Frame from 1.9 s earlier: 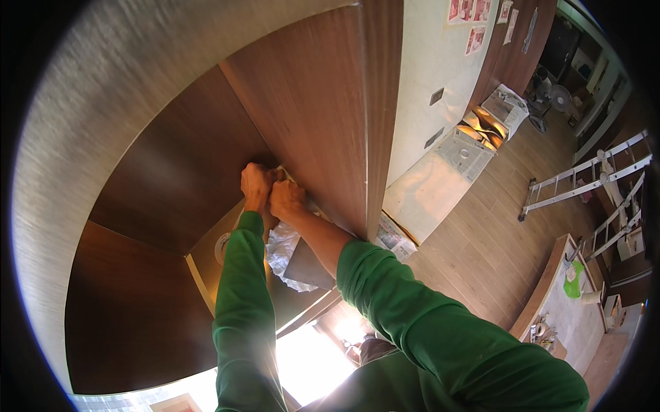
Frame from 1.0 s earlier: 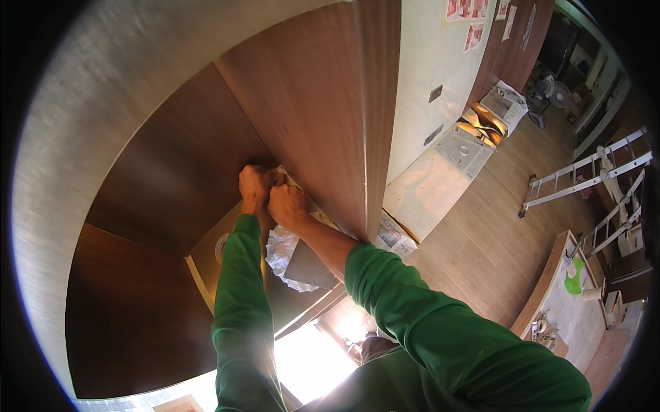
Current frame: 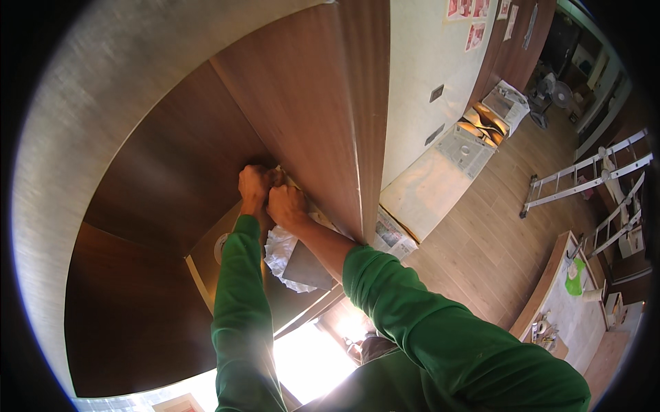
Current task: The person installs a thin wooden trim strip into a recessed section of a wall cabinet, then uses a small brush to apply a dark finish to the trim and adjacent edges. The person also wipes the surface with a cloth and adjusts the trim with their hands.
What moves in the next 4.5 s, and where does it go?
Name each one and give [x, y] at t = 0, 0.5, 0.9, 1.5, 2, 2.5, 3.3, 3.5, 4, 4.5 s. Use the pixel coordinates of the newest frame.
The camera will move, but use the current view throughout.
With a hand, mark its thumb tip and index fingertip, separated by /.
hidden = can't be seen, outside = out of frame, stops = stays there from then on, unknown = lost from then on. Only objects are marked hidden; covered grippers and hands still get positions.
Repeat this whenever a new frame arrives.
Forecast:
beige masking tape strip: [276, 170] [276, 170] [276, 170] [277, 170] [277, 170] [278, 170] [278, 170] [278, 170] [269, 179] [247, 197]
roll of masking tape: [222, 248] [222, 248] [222, 248] [222, 248] [222, 248] [222, 248] [222, 248] [222, 248] [222, 248] [215, 267]
left hand: [272, 170]/[266, 173] [272, 169]/[265, 171] [273, 171]/[265, 172] [273, 172]/[266, 173] [273, 172]/[267, 174] [271, 171]/[267, 173] [273, 171]/[266, 173] [273, 170]/[265, 172] [260, 193]/[255, 186] [234, 220]/[219, 215]
right hand: [273, 199]/[278, 183] [272, 196]/[277, 194] [270, 196]/[277, 193] [269, 195]/[277, 190] [269, 197]/[278, 191] [269, 195]/[282, 173] [272, 193]/[277, 191] [272, 192]/[278, 189] [273, 191]/[283, 163] [279, 189]/[285, 160]

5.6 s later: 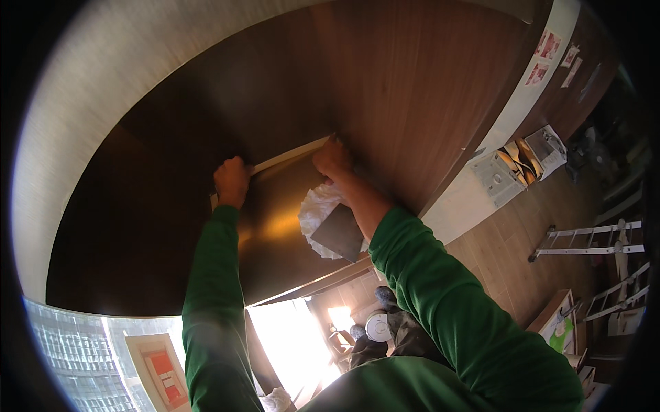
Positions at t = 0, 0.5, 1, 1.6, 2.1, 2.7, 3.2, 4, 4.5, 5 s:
beige masking tape strip: [289, 156] [289, 159] [290, 158] [284, 156] [287, 159] [286, 160] [287, 159] [279, 163] [280, 163] [273, 165]
right hand: [323, 156]/[337, 133] [318, 158]/[334, 136] [326, 156]/[334, 139] [319, 156]/[334, 142] [319, 158]/[333, 144] [319, 159]/[333, 144] [319, 158]/[332, 146] [296, 162]/[301, 154] [304, 168]/[309, 150] [282, 174]/[286, 154]

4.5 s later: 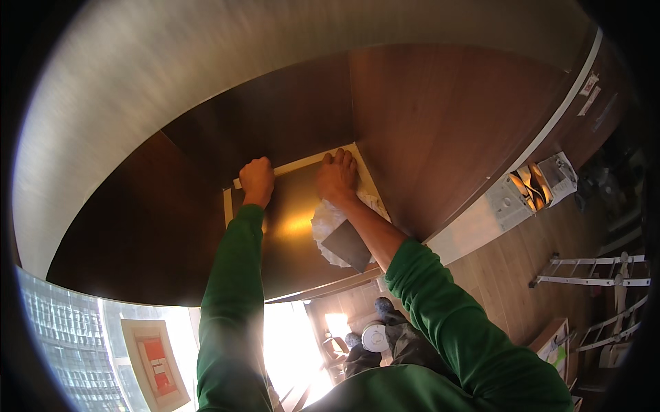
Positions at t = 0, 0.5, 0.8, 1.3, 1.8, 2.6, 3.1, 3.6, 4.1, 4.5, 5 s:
beige masking tape strip: [298, 165] [291, 166] [290, 168] [289, 168] [287, 168] [284, 169] [285, 168] [269, 173] [248, 177] [247, 174] [239, 191]
roll of masking tape: hidden hidden hidden hidden hidden hidden hidden hidden hidden [162, 189] [178, 200]
left hand: [265, 167]/[264, 170] [266, 168]/[256, 168] [267, 171]/[257, 167] [268, 166]/[258, 163] [267, 169]/[260, 167] [263, 166]/[263, 167] [265, 168]/[265, 170] [255, 186]/[245, 184] [185, 184]/[177, 183] [183, 210]/[182, 200] [198, 213]/[199, 201]
right hand: [322, 172]/[329, 155] [299, 175]/[305, 157] [299, 175]/[304, 157] [298, 176]/[304, 157] [298, 176]/[306, 158] [288, 183]/[291, 166] [295, 180]/[294, 164] [278, 186]/[278, 166] [279, 183]/[279, 165] [274, 192]/[278, 173] [256, 197]/[259, 174]

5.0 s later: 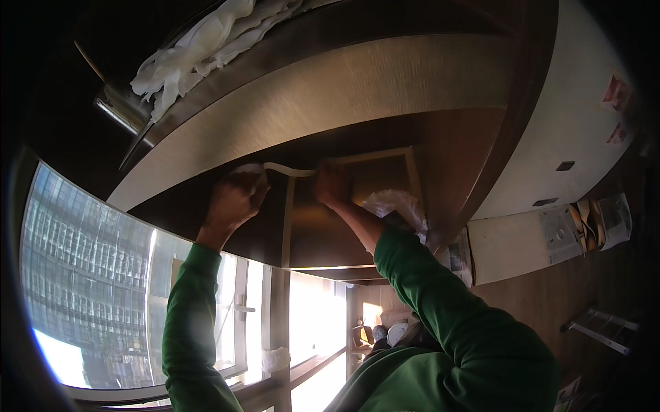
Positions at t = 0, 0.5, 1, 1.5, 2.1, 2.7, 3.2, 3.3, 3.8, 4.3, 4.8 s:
beige masking tape strip: [303, 172] [303, 164] [304, 165] [303, 166] [315, 164] [311, 164] [340, 162] hidden hidden hidden hidden
left hand: [264, 185]/[266, 176] [267, 183]/[265, 176] [268, 181]/[266, 174] [271, 181]/[267, 173] [275, 186]/[266, 178] [278, 186]/[269, 173] [287, 184]/[276, 171] [288, 184]/[278, 173] [284, 190]/[277, 173] [275, 187]/[270, 172] [278, 188]/[282, 170]
right hand: [319, 179]/[325, 160] [315, 175]/[321, 161] [314, 176]/[323, 165] [314, 177]/[322, 164] [331, 172]/[343, 160] [313, 179]/[315, 167] [309, 177]/[309, 164] [307, 173]/[308, 163] [287, 184]/[290, 176] [288, 185]/[293, 172] [288, 176]/[290, 168]

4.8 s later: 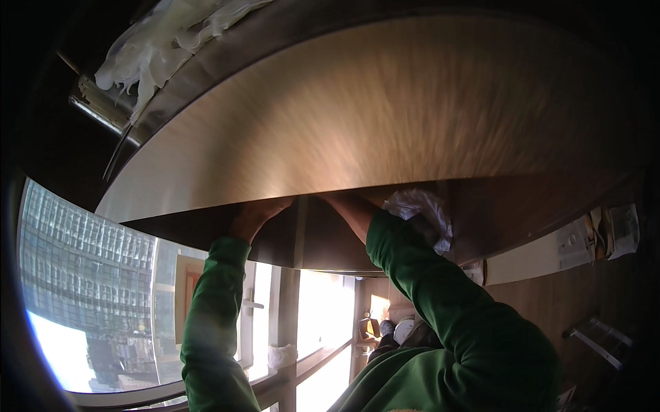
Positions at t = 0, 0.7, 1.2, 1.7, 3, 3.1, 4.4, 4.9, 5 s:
dark flat scraper: [423, 227] [423, 227] [423, 227] [423, 227] [423, 227] [423, 227] [404, 251] [355, 211] [336, 192]
left hand: [294, 181]/[299, 162] [289, 165]/[287, 153] [292, 157]/[288, 147] [290, 159]/[291, 145] [298, 165]/[300, 149] [296, 168]/[298, 152] [299, 159]/[295, 150] [292, 160]/[281, 158] [292, 165]/[284, 161]
right hand: [303, 166]/[305, 156] [311, 169]/[315, 160] [313, 167]/[317, 158] [310, 164]/[312, 153] [306, 167]/[310, 157] [304, 169]/[308, 159] [407, 240]/[426, 198] [357, 178]/[361, 174] [340, 168]/[347, 164]

